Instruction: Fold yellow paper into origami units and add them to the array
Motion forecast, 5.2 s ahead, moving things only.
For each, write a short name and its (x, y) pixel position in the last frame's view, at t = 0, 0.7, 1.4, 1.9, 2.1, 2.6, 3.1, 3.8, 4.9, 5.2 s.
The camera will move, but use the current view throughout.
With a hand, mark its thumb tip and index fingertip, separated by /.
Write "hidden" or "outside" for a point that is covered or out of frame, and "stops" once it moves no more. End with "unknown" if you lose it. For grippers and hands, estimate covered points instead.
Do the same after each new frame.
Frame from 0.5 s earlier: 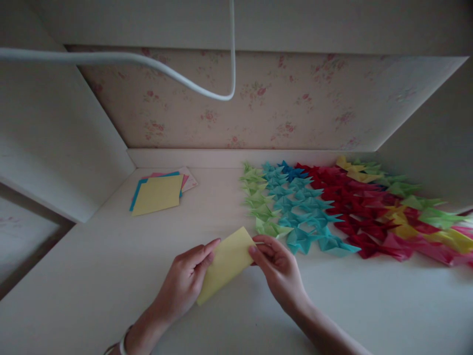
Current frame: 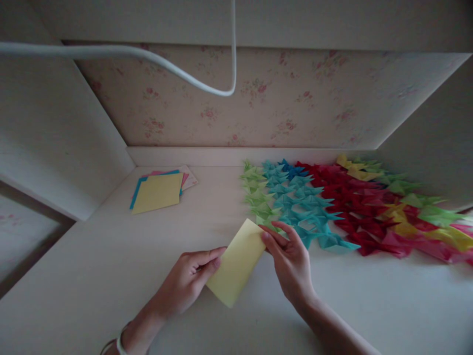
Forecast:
folded yellow origami paper: (237, 261) (239, 257) (238, 257) (237, 258) (238, 257) (236, 256) (236, 256) (233, 250) (232, 253) (232, 257)
left hand: (223, 261)/(232, 249) (222, 258)/(231, 247) (220, 258)/(229, 245) (220, 256)/(229, 245) (219, 256)/(229, 247) (218, 254)/(222, 259) (217, 255)/(222, 258) (214, 252)/(220, 249) (210, 250)/(214, 237) (219, 268)/(228, 257)
right hand: (264, 233)/(271, 225) (265, 231)/(264, 221) (259, 237)/(247, 245) (251, 243)/(238, 254) (248, 246)/(237, 261) (248, 248)/(237, 265) (242, 254)/(236, 276) (233, 266)/(227, 276) (251, 261)/(241, 250) (247, 266)/(239, 266)

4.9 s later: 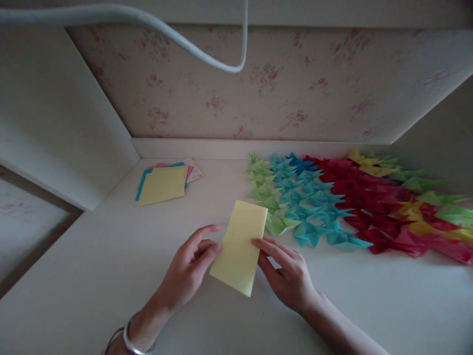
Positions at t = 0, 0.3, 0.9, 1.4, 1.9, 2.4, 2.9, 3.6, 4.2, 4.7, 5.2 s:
folded yellow origami paper: (239, 247) (240, 250) (234, 264) (231, 276) (233, 272) (228, 272) (230, 268) (233, 268) (239, 286) (235, 293) (228, 273)
left hand: (218, 243)/(221, 230) (227, 261)/(236, 250) (227, 253)/(232, 244) (227, 253)/(236, 248) (225, 251)/(231, 245) (224, 249)/(230, 248) (223, 246)/(227, 244) (223, 244)/(226, 239) (233, 261)/(237, 272) (235, 261)/(232, 277) (223, 246)/(223, 260)
right hand: (259, 255)/(249, 243) (255, 260)/(247, 260) (249, 263)/(249, 268) (245, 269)/(245, 277) (249, 253)/(247, 256) (245, 259)/(245, 264) (248, 249)/(252, 250) (247, 252)/(247, 269) (248, 251)/(247, 269) (240, 265)/(252, 289) (241, 261)/(241, 280)

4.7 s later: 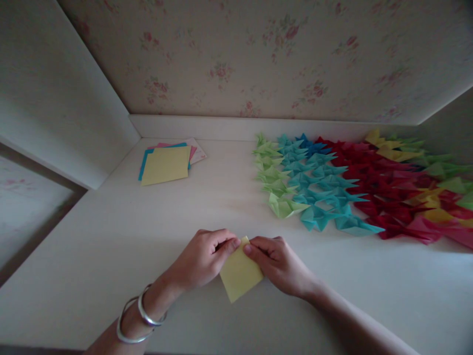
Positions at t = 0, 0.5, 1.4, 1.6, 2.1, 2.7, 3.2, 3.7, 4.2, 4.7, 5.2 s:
folded yellow origami paper: (240, 271) (233, 252) (257, 273) (258, 273) (253, 273) (242, 235) (236, 221) (239, 221) (233, 215) (237, 218) (238, 225)
left hand: (241, 241)/(237, 256) (229, 227)/(228, 240) (237, 247)/(245, 243) (239, 247)/(245, 244) (237, 234)/(238, 248) (238, 237)/(234, 246) (230, 224)/(230, 232) (236, 228)/(238, 237) (236, 231)/(241, 238) (242, 235)/(247, 245) (243, 238)/(244, 249)
right hand: (245, 246)/(257, 268) (247, 242)/(246, 259) (258, 242)/(262, 256) (257, 241)/(259, 256) (251, 239)/(246, 264) (255, 235)/(257, 212) (255, 255)/(246, 243) (254, 248)/(250, 248) (258, 233)/(254, 237) (261, 225)/(260, 230) (259, 226)/(259, 234)

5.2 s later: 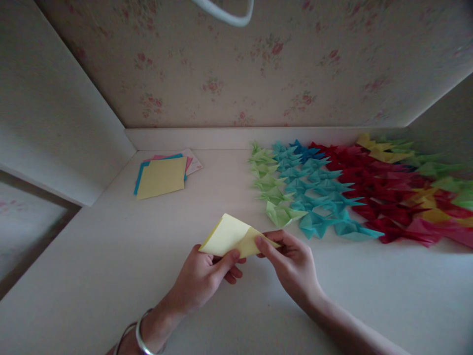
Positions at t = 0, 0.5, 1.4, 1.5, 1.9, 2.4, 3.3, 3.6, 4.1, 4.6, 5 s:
folded yellow origami paper: (236, 238) (234, 236) (232, 235) (232, 235) (234, 236) (225, 228) (243, 246) (237, 243) (237, 234) (242, 234) (245, 234)
left hand: (241, 252)/(243, 262) (243, 251)/(244, 259) (240, 247)/(242, 259) (240, 248)/(241, 257) (242, 250)/(244, 256) (233, 242)/(234, 256) (224, 244)/(226, 228) (221, 233)/(222, 224) (227, 238)/(225, 237) (231, 241)/(229, 221) (237, 251)/(241, 247)
right hand: (257, 237)/(258, 246) (257, 238)/(264, 234) (259, 237)/(259, 238) (259, 237)/(259, 236) (245, 251)/(258, 222) (253, 239)/(257, 225) (269, 236)/(271, 216) (264, 275)/(247, 247) (257, 256)/(251, 257) (259, 243)/(254, 248) (259, 243)/(257, 253)

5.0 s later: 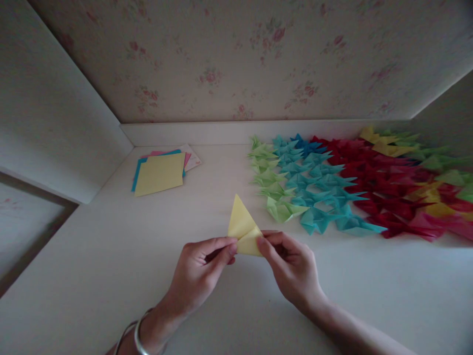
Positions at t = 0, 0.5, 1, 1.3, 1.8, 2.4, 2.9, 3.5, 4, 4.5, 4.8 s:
left hand: (237, 248)/(241, 243) (240, 252)/(243, 245) (240, 249)/(243, 249) (239, 243)/(234, 224) (240, 246)/(240, 253) (237, 243)/(238, 251) (236, 243)/(236, 248) (235, 239)/(233, 248) (238, 242)/(241, 256) (237, 248)/(239, 256) (239, 253)/(239, 263)
right hand: (259, 240)/(257, 250) (263, 237)/(268, 254) (261, 238)/(271, 256) (261, 236)/(270, 237) (258, 239)/(259, 233) (250, 241)/(248, 231) (244, 249)/(254, 232) (253, 240)/(255, 234) (255, 233)/(253, 233) (245, 245)/(247, 226) (240, 259)/(243, 228)

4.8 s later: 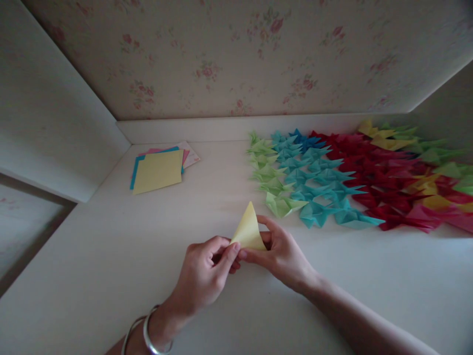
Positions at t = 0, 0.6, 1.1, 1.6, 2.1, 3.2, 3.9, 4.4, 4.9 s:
folded yellow origami paper: (249, 232) (230, 221) (251, 261) (250, 268) (243, 238) (247, 254) (257, 251) (260, 254) (253, 278)
left hand: (239, 248)/(239, 258) (219, 225)/(223, 227) (238, 254)/(241, 264) (236, 251)/(236, 266) (228, 230)/(230, 234) (251, 259)/(252, 238) (253, 270)/(254, 242) (242, 241)/(245, 239) (242, 245)/(247, 247)
right hand: (240, 253)/(242, 223) (247, 244)/(244, 233) (254, 257)/(248, 242) (262, 242)/(261, 245) (252, 235)/(248, 217) (248, 246)/(247, 230) (255, 250)/(252, 220) (257, 251)/(254, 250) (254, 266)/(243, 259)

